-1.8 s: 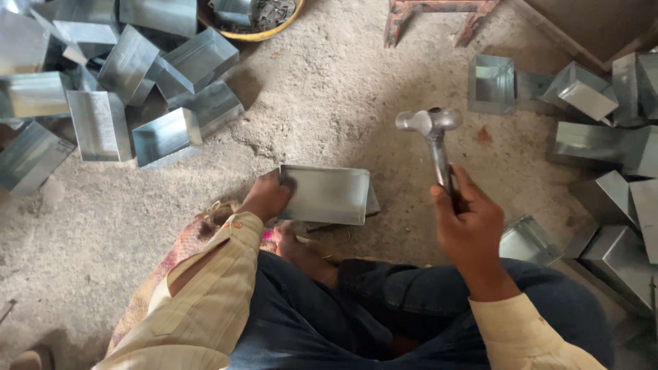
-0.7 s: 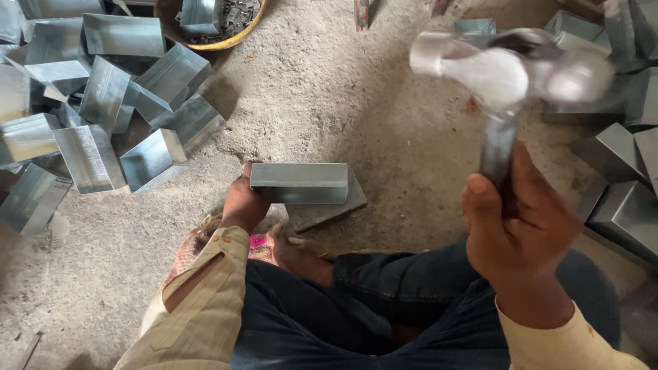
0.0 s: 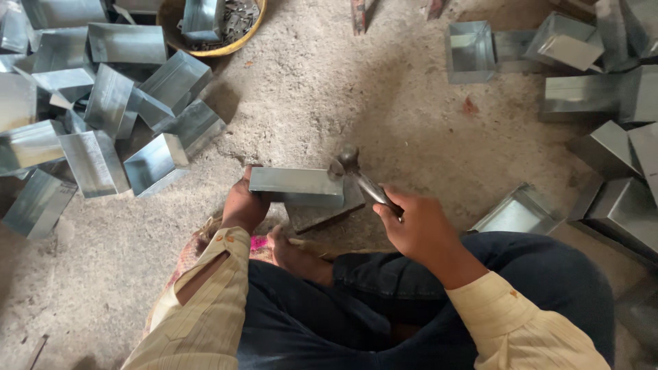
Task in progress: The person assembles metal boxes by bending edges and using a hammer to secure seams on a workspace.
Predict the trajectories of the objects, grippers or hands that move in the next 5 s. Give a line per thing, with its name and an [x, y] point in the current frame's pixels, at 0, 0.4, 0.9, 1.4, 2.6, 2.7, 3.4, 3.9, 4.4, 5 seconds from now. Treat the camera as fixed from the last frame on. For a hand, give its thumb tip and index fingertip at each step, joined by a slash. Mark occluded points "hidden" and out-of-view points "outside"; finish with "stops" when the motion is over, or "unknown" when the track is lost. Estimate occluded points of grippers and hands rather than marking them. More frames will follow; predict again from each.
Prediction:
ball-peen hammer: [362, 181] [389, 158] [404, 160] [417, 159] [400, 165] [399, 167] [389, 168] [387, 165] [374, 191] [412, 196]
shallow sheet-metal box: [297, 185] [299, 179] [305, 181] [306, 165] [321, 172] [320, 170] [328, 175] [328, 177] [331, 177] [335, 166]
left hand: [269, 182]/[260, 168] [267, 180]/[257, 168] [276, 205]/[272, 196] [276, 178]/[263, 159] [332, 175]/[321, 158] [331, 174]/[321, 159] [334, 182]/[330, 163] [331, 185]/[331, 165] [335, 186]/[333, 165] [339, 175]/[328, 162]
right hand: [377, 206]/[384, 180] [396, 190]/[399, 170] [406, 187]/[407, 173] [414, 183]/[414, 173] [401, 189]/[403, 176] [399, 190]/[401, 178] [393, 193]/[400, 175] [387, 206]/[396, 184] [379, 219]/[387, 201] [409, 207]/[411, 213]

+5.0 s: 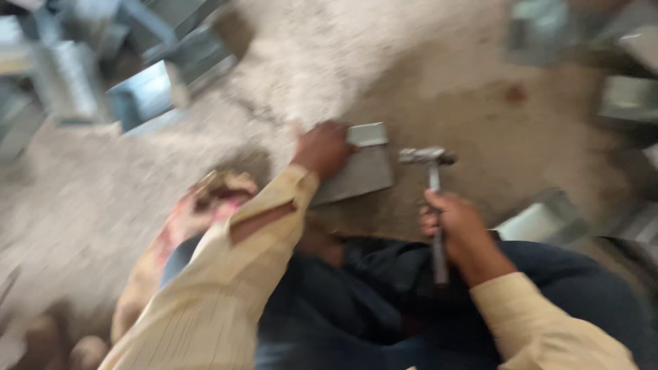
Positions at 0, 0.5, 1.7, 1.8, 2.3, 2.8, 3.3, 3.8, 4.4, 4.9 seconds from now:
ball-peen hammer: [434, 180] [433, 179] [431, 177] [430, 176] [423, 171] [425, 169] [434, 156] [355, 195] [430, 149] [431, 151]
shallow sheet-metal box: [355, 137] [337, 147] [315, 127] [321, 128] [322, 130] [278, 109] [320, 128] [319, 123] [343, 170] [344, 167]
left hand: [359, 148]/[347, 131] [347, 163]/[328, 133] [330, 135]/[290, 128] [333, 137]/[299, 125] [334, 140]/[305, 125] [264, 106]/[256, 104] [305, 133]/[290, 124] [292, 127]/[280, 119] [331, 141]/[341, 135] [304, 152]/[294, 167]
right hand: [429, 191]/[430, 198] [428, 192]/[428, 197] [427, 190]/[426, 193] [425, 191]/[424, 194] [416, 190]/[416, 196] [419, 188]/[422, 195] [425, 187]/[427, 184] [372, 218]/[373, 189] [423, 193]/[432, 161] [424, 190]/[435, 159]

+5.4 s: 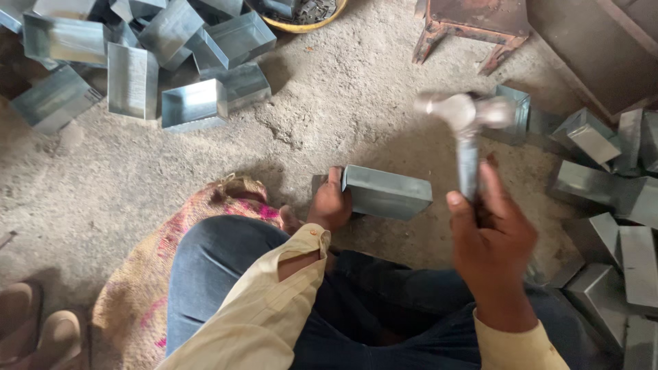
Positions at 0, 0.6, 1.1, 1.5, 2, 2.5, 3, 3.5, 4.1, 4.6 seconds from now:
ball-peen hammer: [467, 144] [399, 152] [399, 182] [390, 180] [430, 171] [475, 174] [535, 179] [434, 189] [459, 166] [419, 180]
shallow sheet-metal box: [386, 192] [375, 184] [380, 184] [375, 182] [369, 181] [359, 184] [348, 187] [354, 188] stops
left hand: [344, 185]/[338, 165] [340, 184]/[338, 171] [342, 181]/[339, 168] [339, 180]/[334, 166] [334, 176]/[330, 168] [323, 167]/[325, 152] [348, 163]/[348, 161] [351, 165]/[353, 161] stops
right hand: [452, 196]/[477, 162] [396, 198]/[411, 173] [404, 210]/[419, 186] [386, 214]/[396, 186] [422, 206]/[430, 192] [460, 207]/[470, 189] [504, 210]/[514, 186] [435, 216]/[440, 196] [450, 200]/[470, 173] [417, 204]/[420, 192]

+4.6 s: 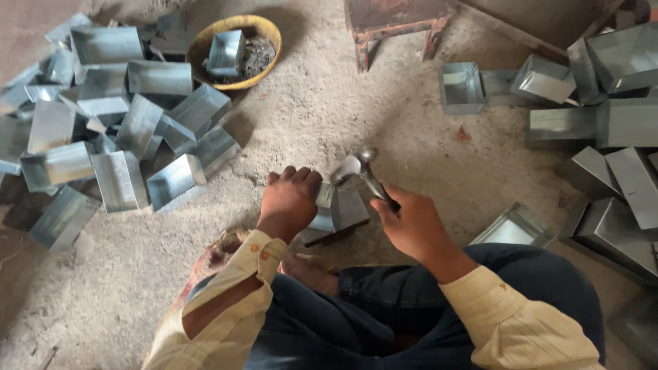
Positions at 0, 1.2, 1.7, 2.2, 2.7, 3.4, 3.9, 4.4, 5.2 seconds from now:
ball-peen hammer: [370, 183] [398, 186] [367, 198] [395, 189] [397, 187] [402, 186] [393, 178] [375, 196] [383, 192]
shallow sheet-metal box: [322, 207] [320, 199] [317, 198] [318, 206] [307, 217] [317, 208] stops
left hand: [310, 191]/[315, 186] [330, 230]/[305, 173] [328, 227]/[301, 175] [321, 214]/[302, 171] [305, 208]/[293, 218] [319, 202]/[323, 193] stops
right hand: [374, 205]/[376, 193] [398, 204]/[401, 190] [376, 217]/[378, 198] [396, 204]/[400, 192] [398, 204]/[400, 193] [400, 205]/[403, 190] [396, 205]/[405, 194] [381, 216]/[380, 191] [384, 214]/[387, 197]

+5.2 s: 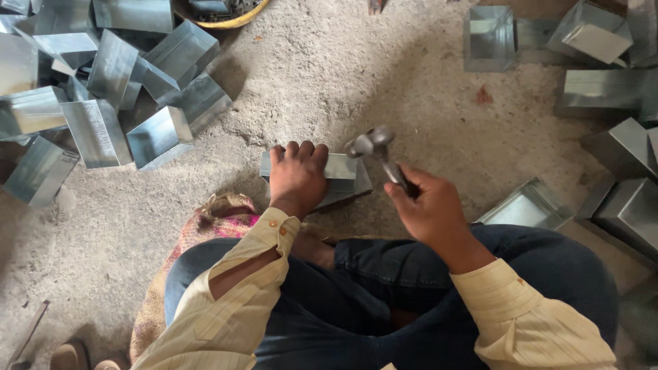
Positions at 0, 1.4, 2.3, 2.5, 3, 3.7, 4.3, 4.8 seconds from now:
ball-peen hammer: [389, 164] [385, 155] [401, 177] [398, 178] [411, 142] [423, 149] [413, 142] [385, 165]
shallow sheet-metal box: [311, 173] [318, 174] [301, 150] [304, 155] [318, 185] [322, 189] [317, 175] [319, 175]
left hand: [317, 167]/[320, 159] [331, 207]/[319, 145] [314, 159]/[305, 115] [313, 161]/[302, 109] [321, 213]/[328, 157] [326, 180]/[315, 141] [317, 167]/[320, 161] [321, 170]/[322, 160]
right hand: [388, 190]/[393, 170] [387, 175]/[394, 156] [397, 190]/[400, 178] [395, 192]/[397, 180] [408, 174]/[421, 145] [417, 170]/[422, 155] [409, 174]/[417, 149] [385, 186]/[393, 165]

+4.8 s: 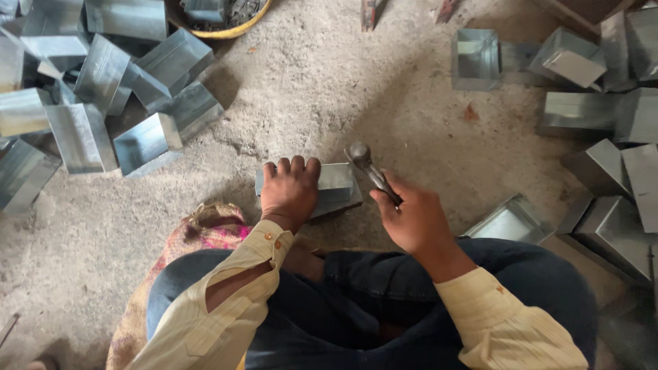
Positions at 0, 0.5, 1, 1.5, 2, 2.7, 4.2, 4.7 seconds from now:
ball-peen hammer: [373, 175] [383, 172] [415, 177] [415, 183] [407, 187] [372, 194] [337, 213] [335, 213]
shallow sheet-metal box: [307, 184] [308, 182] [310, 184] [309, 199] [310, 194] [312, 175] [318, 178] [319, 177]
left hand: [309, 180]/[310, 169] [309, 178]/[309, 168] [307, 180]/[311, 163] [291, 167]/[257, 137] [294, 186]/[289, 179] [302, 191]/[326, 140] [315, 176]/[331, 156] [321, 174]/[334, 155]
right hand: [373, 195]/[381, 175] [381, 202]/[390, 179] [405, 195]/[401, 190] [405, 192]/[403, 196] [398, 196]/[398, 201] [377, 205]/[379, 186] [342, 224]/[341, 207] [346, 228]/[344, 209]

